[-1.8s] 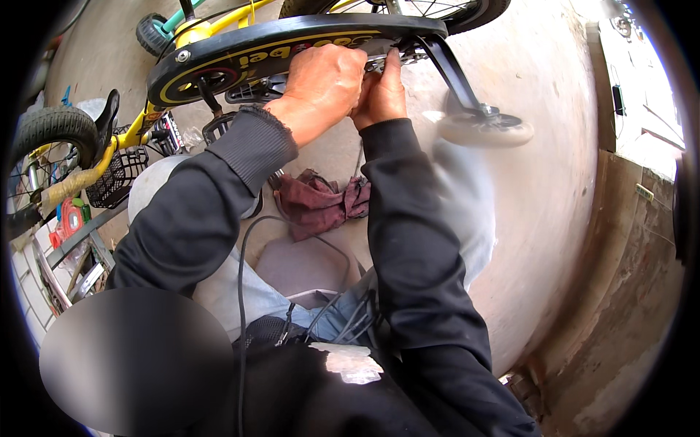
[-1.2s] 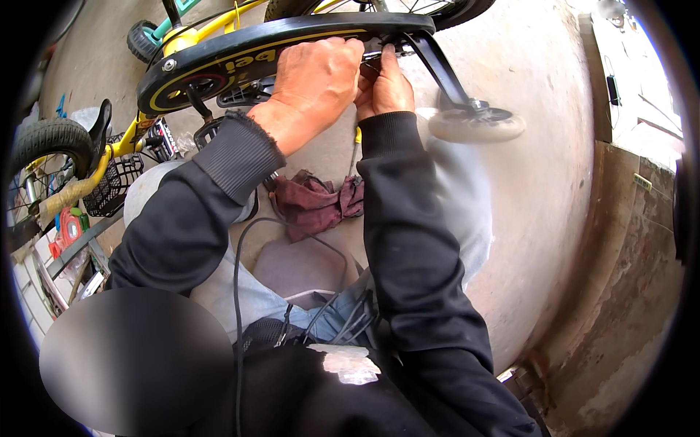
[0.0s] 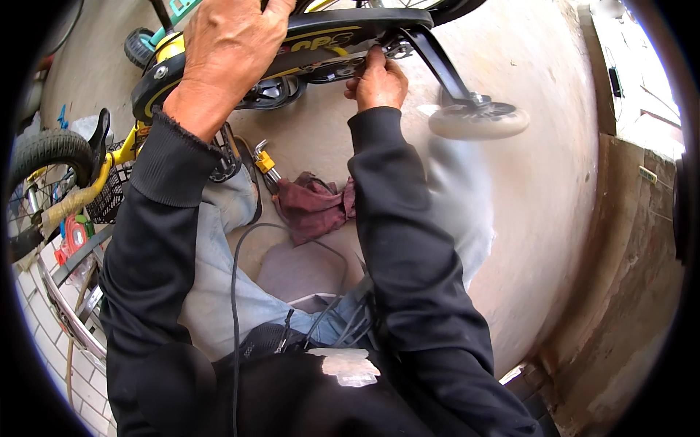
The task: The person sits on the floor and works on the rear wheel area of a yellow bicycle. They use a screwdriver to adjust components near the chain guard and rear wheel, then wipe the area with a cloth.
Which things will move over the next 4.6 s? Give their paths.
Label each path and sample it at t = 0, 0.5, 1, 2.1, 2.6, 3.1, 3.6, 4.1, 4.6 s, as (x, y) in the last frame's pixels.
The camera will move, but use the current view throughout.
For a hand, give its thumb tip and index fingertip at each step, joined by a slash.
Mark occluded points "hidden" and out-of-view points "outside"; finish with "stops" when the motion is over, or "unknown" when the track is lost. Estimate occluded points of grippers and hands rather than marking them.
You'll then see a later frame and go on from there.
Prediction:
flat silver multi-hole wrench: (366, 66) (371, 63) (395, 56) (389, 60) (383, 60) (372, 55) (388, 59) (376, 51) (383, 57)
left hand: outside (280, 13)/(261, 9) (283, 3)/(258, 8) (286, 2)/outside (284, 4)/outside (284, 3)/outside outside/(263, 1) stops
right hand: (376, 45)/(359, 63) (379, 42)/(361, 59) (384, 56)/(391, 61) (381, 53)/(382, 71) (382, 52)/(375, 66) (388, 41)/(366, 55) (384, 51)/(385, 60) (394, 38)/(368, 52) (376, 50)/(374, 66)

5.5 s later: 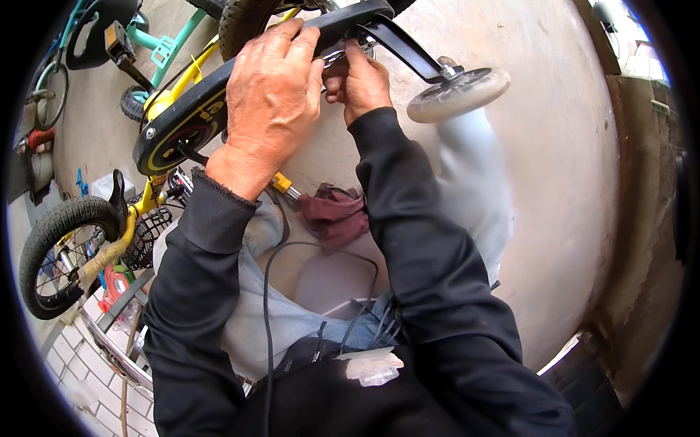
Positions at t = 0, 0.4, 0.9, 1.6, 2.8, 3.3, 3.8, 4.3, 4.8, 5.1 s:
flat silver multi-hole wrench: (341, 55) (340, 71) (341, 51) (357, 48) (360, 52) (356, 46) (349, 49) hidden hidden hidden
left hand: (316, 63)/(312, 31) (321, 59)/(320, 26) (324, 62)/(319, 38) (328, 62)/(324, 43) (329, 64)/(323, 45) (328, 64)/(324, 44) (327, 65)/(321, 45) (320, 68)/(311, 53) (346, 65)/(335, 51) (348, 68)/(335, 50)
right hand: (352, 38)/(332, 61) (347, 50)/(352, 62) (355, 38)/(332, 57) (347, 44)/(333, 69) (349, 51)/(351, 67) (350, 39)/(333, 60) (351, 45)/(335, 67) (348, 42)/(337, 64) (374, 39)/(348, 48) (381, 36)/(354, 43)

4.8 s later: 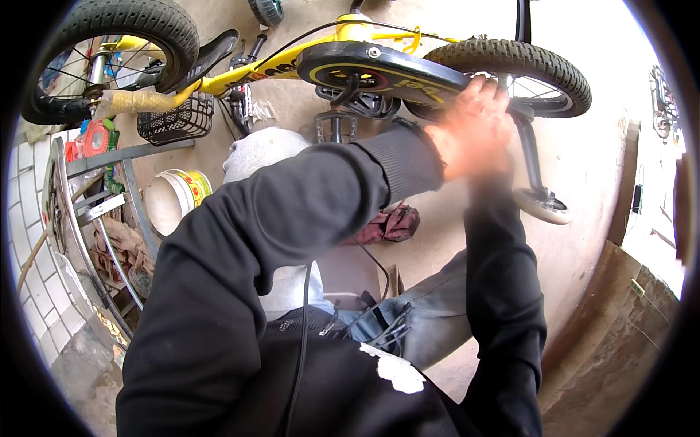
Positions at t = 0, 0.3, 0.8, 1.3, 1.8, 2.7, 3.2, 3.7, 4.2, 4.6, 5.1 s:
left hand: (499, 137)/(496, 120) (497, 138)/(496, 120) (498, 138)/(497, 118) (498, 139)/(498, 119) (497, 136)/(495, 123) (488, 133)/(490, 119) (487, 130)/(496, 116) stops
right hand: (499, 120)/(476, 109) (505, 123)/(484, 111) (504, 124)/(483, 113) (500, 124)/(479, 112) (495, 123)/(477, 111) (486, 114)/(467, 117) (497, 127)/(476, 124) (483, 120)/(464, 127) (479, 126)/(474, 130) (488, 124)/(494, 130) (496, 128)/(504, 121)

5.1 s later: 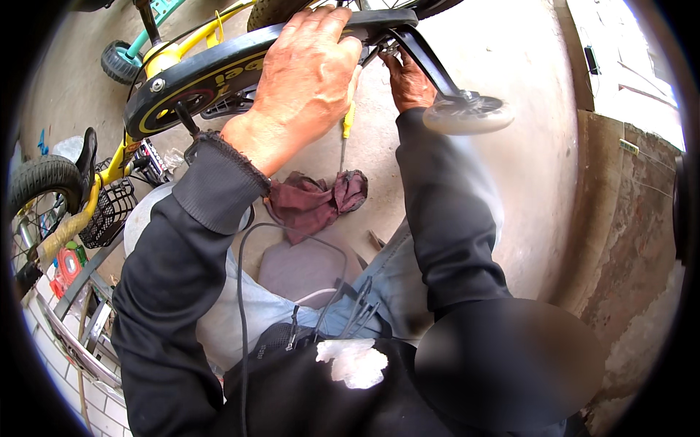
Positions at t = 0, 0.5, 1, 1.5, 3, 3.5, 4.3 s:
flat silver multi-hole wrench: (392, 51) (399, 70) (383, 66) (395, 51) (397, 49) stops
right hand: (384, 51)/(390, 39) (395, 65)/(406, 58) (372, 66)/(382, 68) (389, 52)/(397, 41) (405, 53)/(409, 45) (397, 53)/(401, 46) (408, 52)/(412, 46)

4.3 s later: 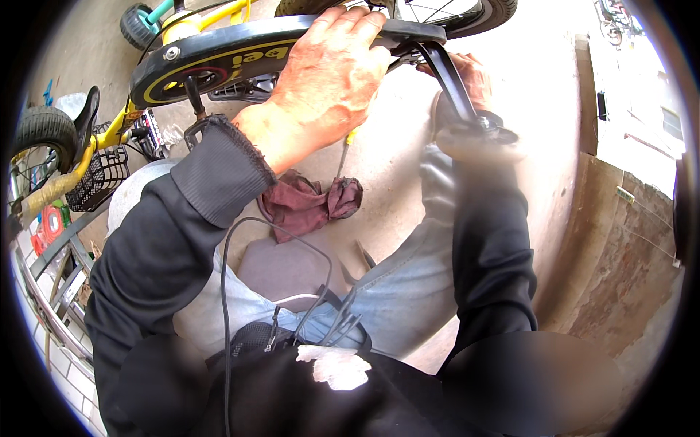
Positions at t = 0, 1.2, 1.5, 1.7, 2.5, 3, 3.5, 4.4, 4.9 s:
flat silver multi-hole wrench: (421, 62) (418, 59) (422, 59) (422, 60) (383, 101) (398, 98) (373, 93) (386, 68) (388, 68)
left hand: (378, 74)/(378, 56) (374, 77)/(377, 57) (381, 78)/(378, 60) (378, 77)/(378, 58) (371, 72)/(375, 50) (379, 107)/(378, 94) (368, 94)/(359, 102) (374, 88)/(371, 78) (376, 82)/(374, 72)
right hand: (429, 70)/(434, 64) (437, 68)/(436, 56) (445, 67)/(447, 56) (437, 73)/(436, 61) (375, 112)/(380, 123) (384, 108)/(371, 126) (351, 120)/(359, 128) (372, 73)/(351, 73) (357, 70)/(347, 74)

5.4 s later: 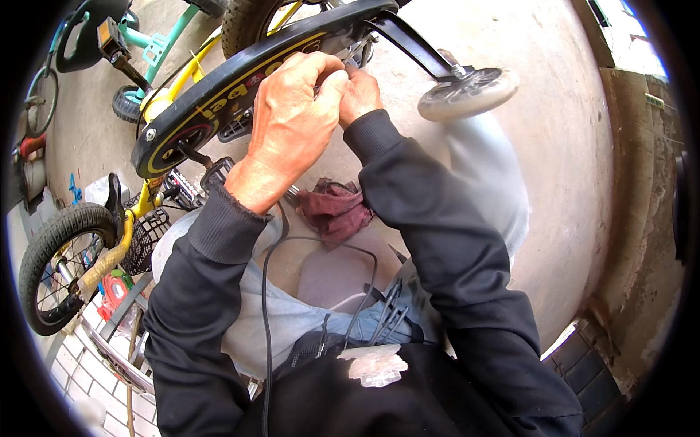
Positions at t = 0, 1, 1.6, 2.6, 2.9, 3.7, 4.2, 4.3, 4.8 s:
flat silver multi-hole wrench: (350, 57) (352, 53) (352, 52) (349, 49) (354, 45) (356, 57) (403, 68) (411, 61) (417, 51)
left hand: (336, 77)/(335, 68) (340, 79)/(339, 70) (342, 81)/(342, 74) (343, 82)/(343, 74) (343, 79)/(344, 69) (337, 75)/(338, 67) (282, 20)/(278, 9) (254, 11)/(254, 3) (229, 27)/(230, 31)
right hand: (330, 68)/(326, 76) (331, 61)/(327, 72) (334, 64)/(337, 74) (325, 66)/(326, 71) (330, 56)/(323, 67) (326, 74)/(330, 78) (401, 67)/(395, 69) (408, 60)/(403, 62) (424, 42)/(414, 40)

